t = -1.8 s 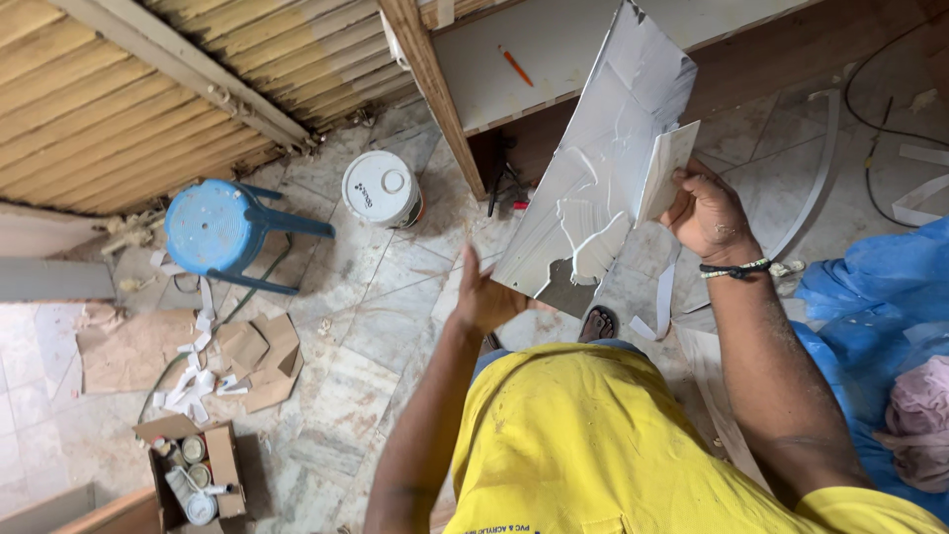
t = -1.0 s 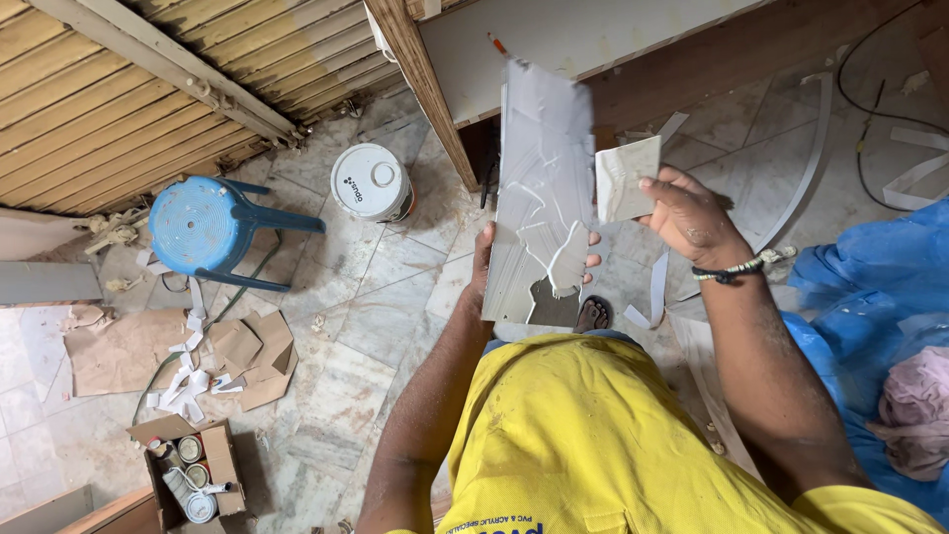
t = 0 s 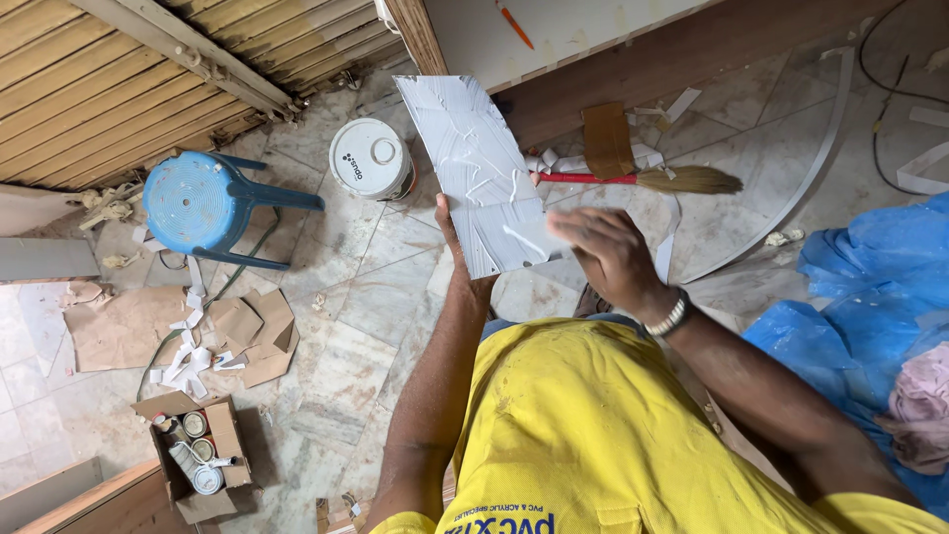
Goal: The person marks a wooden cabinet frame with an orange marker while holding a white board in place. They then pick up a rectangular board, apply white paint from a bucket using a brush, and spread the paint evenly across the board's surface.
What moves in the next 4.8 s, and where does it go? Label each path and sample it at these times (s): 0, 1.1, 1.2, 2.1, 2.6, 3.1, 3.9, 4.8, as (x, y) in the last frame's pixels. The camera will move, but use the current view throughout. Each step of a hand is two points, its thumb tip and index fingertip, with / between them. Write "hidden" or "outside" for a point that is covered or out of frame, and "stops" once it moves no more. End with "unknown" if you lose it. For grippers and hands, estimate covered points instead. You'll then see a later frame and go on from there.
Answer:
rectangular board coated in white: (477, 174) (460, 191) (462, 189) (454, 199) (458, 196) (456, 208) (459, 203) (470, 200)
small white square spreader: (543, 237) (530, 231) (521, 208) (514, 296) (506, 296) (539, 284) (579, 239) (537, 238)
left hand: (432, 200)/(491, 164) (432, 215)/(474, 179) (437, 214)/(480, 180) (446, 223)/(474, 191) (441, 224)/(477, 192) (411, 228)/(463, 182) (409, 231)/(462, 180) (445, 235)/(492, 194)
right hand: (574, 246)/(552, 229) (569, 239)/(548, 219) (560, 228)/(539, 209) (557, 296)/(533, 274) (547, 297)/(520, 281) (573, 291)/(549, 272) (599, 241)/(590, 228) (567, 260)/(547, 233)

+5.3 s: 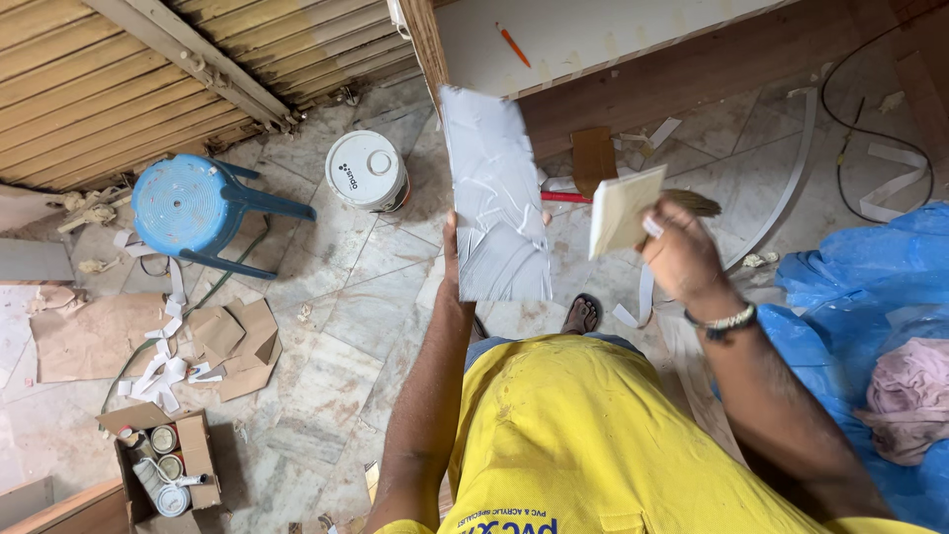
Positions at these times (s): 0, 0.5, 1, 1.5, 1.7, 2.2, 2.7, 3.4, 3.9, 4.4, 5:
rectangular board coated in white: (495, 196) (539, 208) (526, 215) (541, 216) (538, 214) (538, 239) (536, 252) (470, 173) (493, 134) (579, 140) (666, 204)
small white square spreader: (626, 212) (606, 158) (682, 179) (618, 177) (668, 195) (662, 177) (644, 201) (588, 241) (583, 258) (627, 288) (675, 316)
left hand: (448, 212)/(516, 191) (481, 203)/(540, 198) (460, 214)/(507, 203) (476, 210)/(519, 198) (472, 215)/(510, 208) (471, 221)/(503, 221) (476, 228)/(506, 235) (423, 231)/(471, 178) (429, 163)/(476, 121) (519, 144)/(569, 124) (634, 181)/(690, 185)
right hand: (641, 222)/(632, 226) (640, 174)/(625, 157) (698, 185)/(685, 182) (645, 187)/(636, 173) (684, 203)/(675, 206) (681, 170)/(666, 166) (659, 191)/(645, 187) (603, 234)/(586, 234) (599, 247)/(586, 248) (645, 280)/(634, 275) (691, 306)/(682, 304)

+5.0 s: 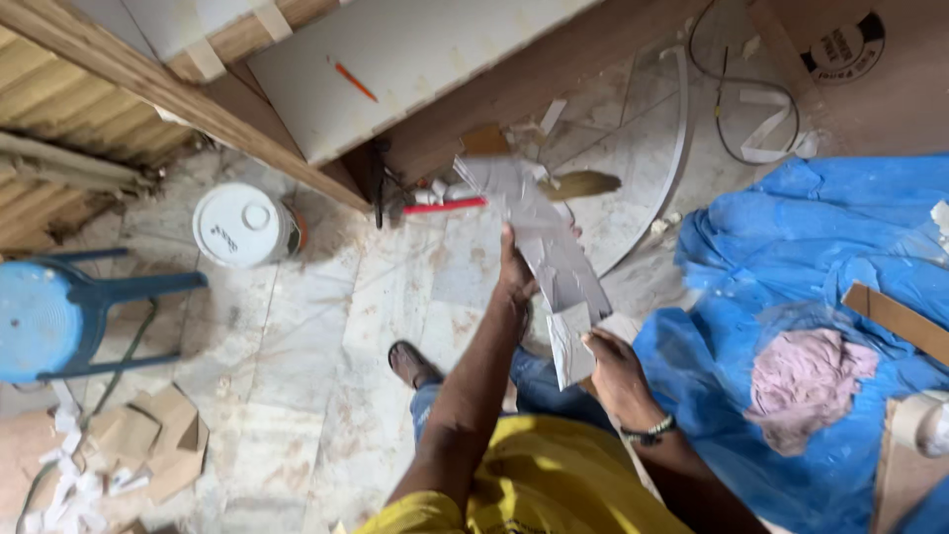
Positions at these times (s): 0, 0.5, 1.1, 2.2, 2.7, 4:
rectangular board coated in white: (537, 237) (449, 251) (315, 300) (313, 285) (309, 285) (295, 292)
small white square spreader: (572, 344) (567, 288) (396, 399) (375, 307) (353, 286) (376, 337)
left hand: (497, 223)/(558, 209) (387, 264)/(471, 212) (243, 325)/(332, 247) (219, 308)/(308, 237) (219, 299)/(305, 237) (231, 322)/(306, 251)
right hand: (584, 332)/(577, 329) (569, 299)/(560, 274) (433, 382)/(400, 380) (426, 314)/(391, 302) (398, 294)/(364, 286) (412, 347)/(394, 330)

